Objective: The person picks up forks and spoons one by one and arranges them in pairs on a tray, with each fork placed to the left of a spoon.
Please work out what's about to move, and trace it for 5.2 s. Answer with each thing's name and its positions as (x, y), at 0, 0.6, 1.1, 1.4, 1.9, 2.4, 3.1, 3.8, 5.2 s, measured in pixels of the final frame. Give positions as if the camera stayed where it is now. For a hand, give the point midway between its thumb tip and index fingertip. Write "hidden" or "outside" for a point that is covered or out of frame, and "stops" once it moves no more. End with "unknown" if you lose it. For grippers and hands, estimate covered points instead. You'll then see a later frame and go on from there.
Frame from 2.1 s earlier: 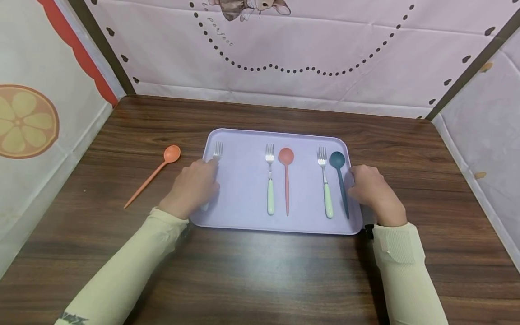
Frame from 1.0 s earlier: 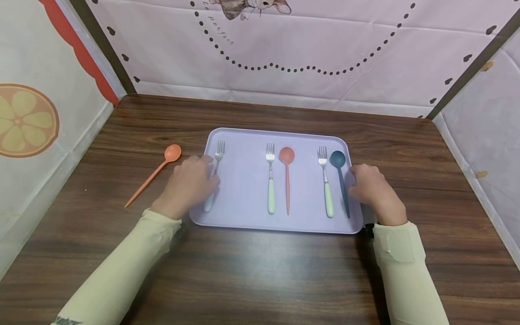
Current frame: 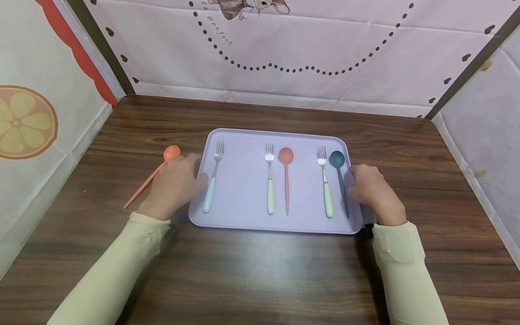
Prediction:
orange plastic spoon: (154, 174) (154, 174) (154, 174) (154, 174) (154, 174) (154, 173) (154, 176) (161, 174) (186, 173)
left hand: (190, 166) (182, 164) (175, 164) (172, 166) (167, 167) (159, 172) (157, 175) (161, 172) (182, 167)

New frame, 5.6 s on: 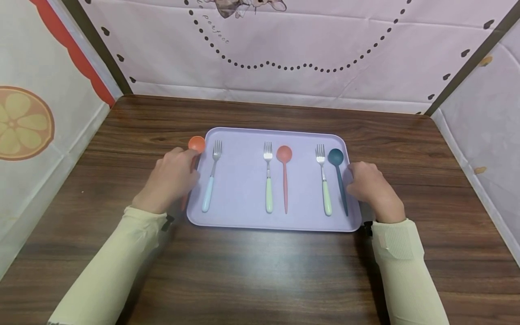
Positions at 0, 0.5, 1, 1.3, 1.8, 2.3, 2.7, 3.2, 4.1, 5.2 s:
orange plastic spoon: (189, 172) (195, 172) (200, 171) (204, 172) (210, 174) (216, 175) (219, 177) (222, 178) (226, 178) (231, 178)
left hand: (185, 166) (192, 165) (196, 163) (202, 163) (204, 169) (210, 172) (215, 172) (215, 174) (215, 181) (219, 186)

